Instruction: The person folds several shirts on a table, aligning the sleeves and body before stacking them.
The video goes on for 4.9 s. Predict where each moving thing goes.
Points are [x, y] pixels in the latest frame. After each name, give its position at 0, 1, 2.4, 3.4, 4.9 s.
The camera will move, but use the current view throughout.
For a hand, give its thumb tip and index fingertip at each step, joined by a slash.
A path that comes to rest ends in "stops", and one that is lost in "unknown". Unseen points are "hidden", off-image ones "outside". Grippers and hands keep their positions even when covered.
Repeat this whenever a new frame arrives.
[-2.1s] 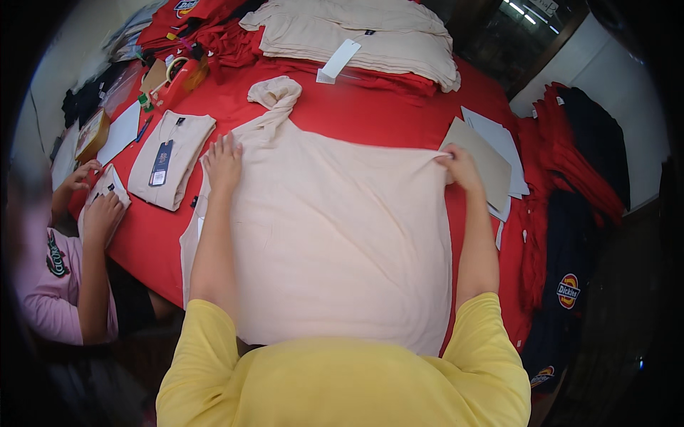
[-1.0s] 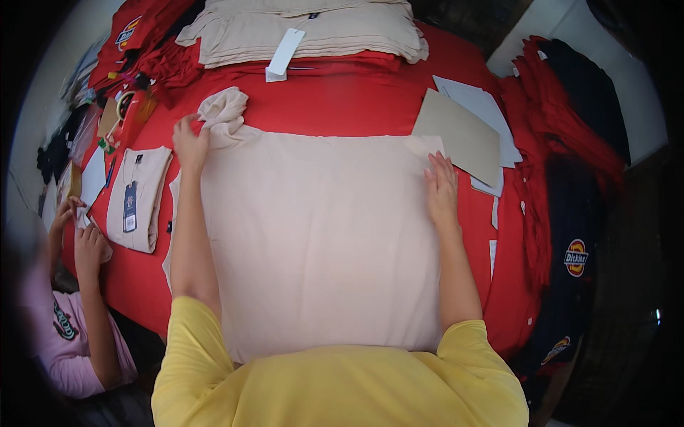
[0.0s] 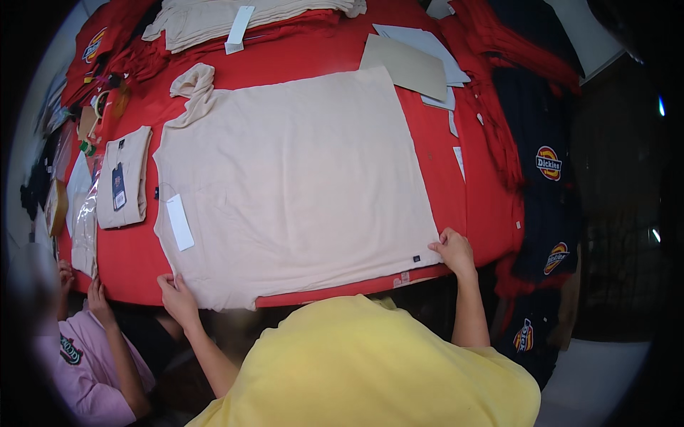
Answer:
cream long-sleeve shirt: [299, 187] [269, 180] [269, 180] [271, 216] [296, 206]
cardboard insert sheet: [406, 66] [415, 26] [201, 186] [204, 201] hidden
left hand: [179, 277]/[172, 276] [186, 230]/[172, 216] [188, 203]/[180, 188] [193, 191]/[175, 181] [182, 197]/[177, 179]
right hand: [431, 246]/[444, 243] [436, 56]/[434, 41] [216, 229]/[195, 213] [192, 150]/[189, 146] [421, 155]/[416, 148]

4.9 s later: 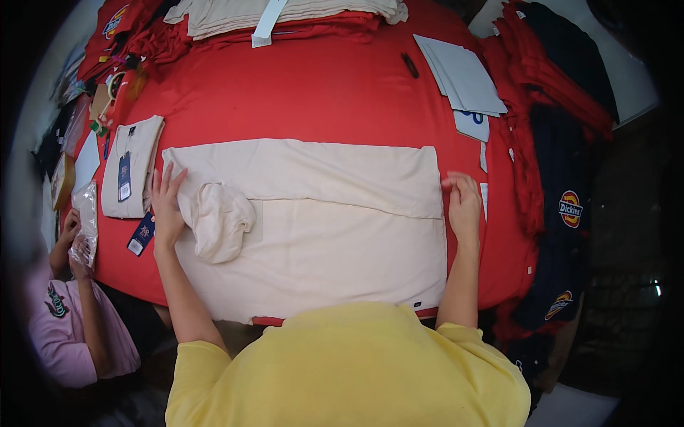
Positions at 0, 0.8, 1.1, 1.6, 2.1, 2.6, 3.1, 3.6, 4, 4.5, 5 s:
cream long-sleeve shirt: [310, 224] [300, 221] [284, 231] [291, 227] [278, 244] [292, 224] [290, 229] [287, 226] [283, 234] [285, 228] [277, 235]
left hand: [191, 197]/[188, 177] [204, 201]/[201, 189] [201, 205]/[201, 200] [198, 203]/[198, 198] [198, 203]/[195, 196] [204, 201]/[198, 195] [204, 197]/[192, 191] [207, 197]/[193, 188] [200, 208]/[197, 185] [204, 212]/[198, 190] [203, 212]/[196, 194]
right hand: [449, 190]/[446, 182] [240, 205]/[237, 176] [230, 321]/[197, 310] [316, 294]/[312, 276] [294, 222]/[287, 214] [307, 216]/[297, 193] [307, 203]/[310, 190] [283, 237]/[286, 236] [230, 332]/[225, 316] [290, 229]/[292, 226] [250, 325]/[236, 315]

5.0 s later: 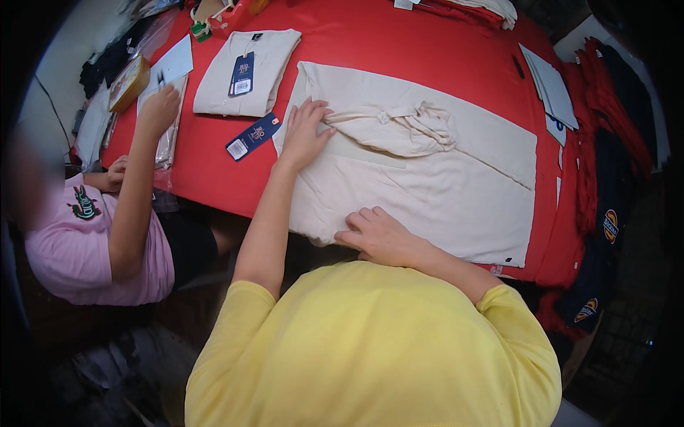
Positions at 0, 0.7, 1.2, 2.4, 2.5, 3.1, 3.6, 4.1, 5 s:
cream long-sleeve shirt: [406, 171] [408, 130] [435, 132] [409, 126] [413, 127] [391, 119] [413, 121] [415, 126] [396, 124]
left hand: [331, 131]/[328, 112] [320, 115]/[305, 103] [326, 99]/[320, 88] [322, 96]/[319, 87] [321, 97]/[320, 87] [327, 107]/[325, 88] [317, 110]/[328, 106] [381, 106]/[381, 95] [427, 132]/[432, 110]
right hand: [358, 256]/[348, 242] [465, 161]/[471, 150] [542, 192]/[539, 191] [510, 144]/[522, 137] [498, 127]/[505, 117] [380, 33]/[374, 25] [446, 155]/[430, 142] [509, 159]/[512, 147] [447, 149]/[454, 136]

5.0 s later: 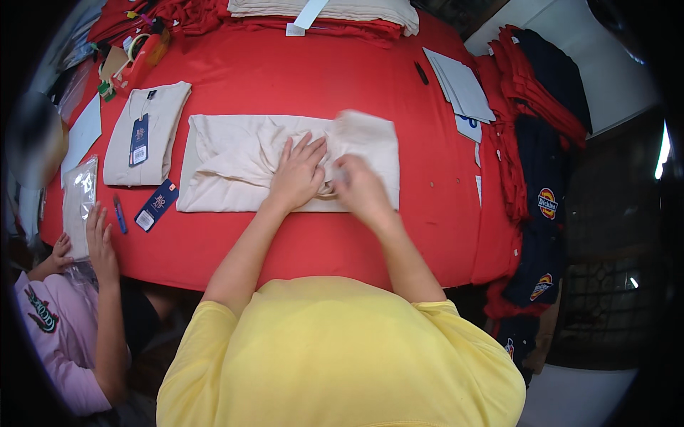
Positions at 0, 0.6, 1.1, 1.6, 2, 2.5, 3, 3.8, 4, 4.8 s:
cream long-sleeve shirt: [289, 165] [290, 164] [273, 152] [244, 161] [303, 181] [339, 159] [342, 161] [341, 162] [342, 163] [345, 166]
left hand: [321, 167]/[324, 143] [370, 168]/[361, 157] [277, 125]/[259, 116] [206, 156]/[190, 159] [257, 184]/[245, 190] [302, 187]/[287, 180] [308, 207]/[298, 203] [314, 206]/[300, 214] [315, 204]/[299, 215] [305, 207]/[300, 197]
right hand: [344, 181]/[350, 165] [387, 170]/[389, 173] [416, 160]/[393, 158] [386, 163]/[379, 159] [322, 169]/[324, 139] [321, 184]/[318, 152] [390, 195]/[386, 191] [383, 189]/[390, 200] [382, 190]/[391, 201] [388, 190]/[392, 183]

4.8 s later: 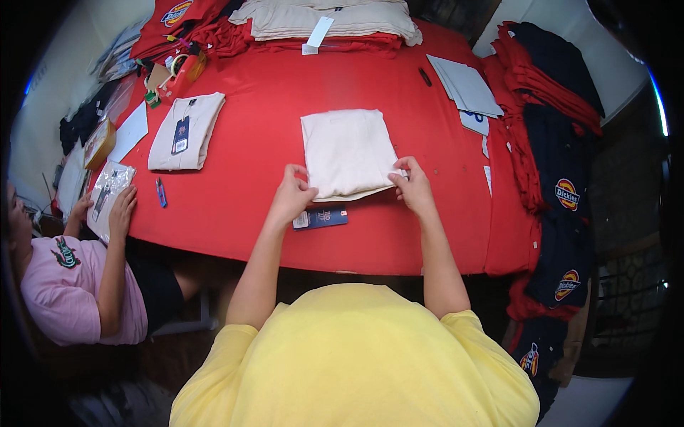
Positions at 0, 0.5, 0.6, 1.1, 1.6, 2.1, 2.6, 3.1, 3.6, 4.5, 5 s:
cream long-sleeve shirt: [348, 155] [355, 170] [345, 171] [346, 179] [345, 176] [343, 179] [351, 175] [351, 175] [352, 177] [345, 180] [326, 189]
cardboard insert sheet: hidden [355, 114] [343, 117] [342, 132] [333, 129] hidden hidden hidden hidden [368, 137] [371, 159]
left hand: [314, 189]/[310, 181] [304, 115]/[305, 116] [309, 115]/[310, 116] [311, 125]/[312, 127] [305, 126]/[301, 123] [307, 126]/[305, 128] [350, 129]/[344, 124] [372, 137]/[367, 130] [363, 121]/[359, 113] [285, 180]/[270, 176] [298, 219]/[287, 202]
right hand: [390, 175]/[394, 171] [402, 118]/[398, 116] [391, 119]/[388, 117] [379, 129]/[376, 132] [343, 121]/[340, 120] [326, 125]/[324, 124] [382, 133]/[379, 133] [383, 125]/[379, 127] [374, 132]/[375, 132] [392, 161]/[374, 146] [392, 195]/[373, 181]

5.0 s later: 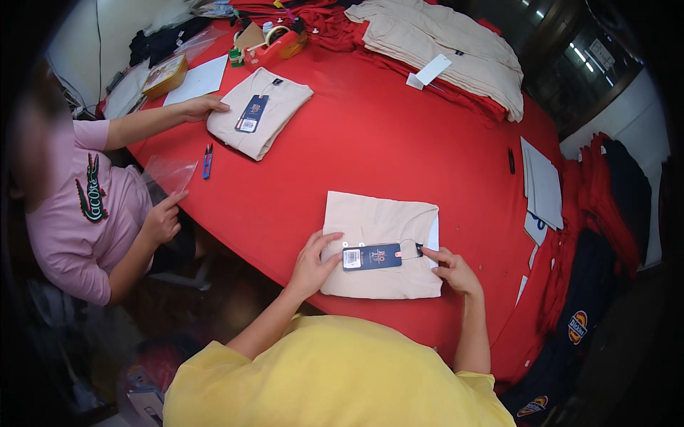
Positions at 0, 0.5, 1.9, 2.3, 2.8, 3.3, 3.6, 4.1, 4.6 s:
cream long-sleeve shirt: [379, 246] [329, 153] [256, 104] stops
cardboard insert sheet: [433, 232] [378, 136] hidden hidden hidden hidden hidden hidden hidden
cream long-sleeve shirt: [447, 49] [447, 49] [441, 65] [387, 236] [398, 216] [402, 277] [389, 265] [383, 287] [272, 362]
left hand: [338, 257]/[335, 235] [294, 163]/[289, 143] [197, 410]/[102, 411] [347, 223]/[349, 200] [265, 190]/[272, 171] [262, 241]/[246, 233] [299, 229]/[285, 208] [231, 259]/[227, 251] [142, 235]/[136, 215]
right hand: [434, 272]/[423, 249] [387, 166]/[373, 155] [461, 124]/[468, 126] [399, 253]/[388, 236] [508, 278]/[510, 269] [485, 321]/[481, 316] [434, 223]/[429, 209] [455, 264]/[456, 258] outside

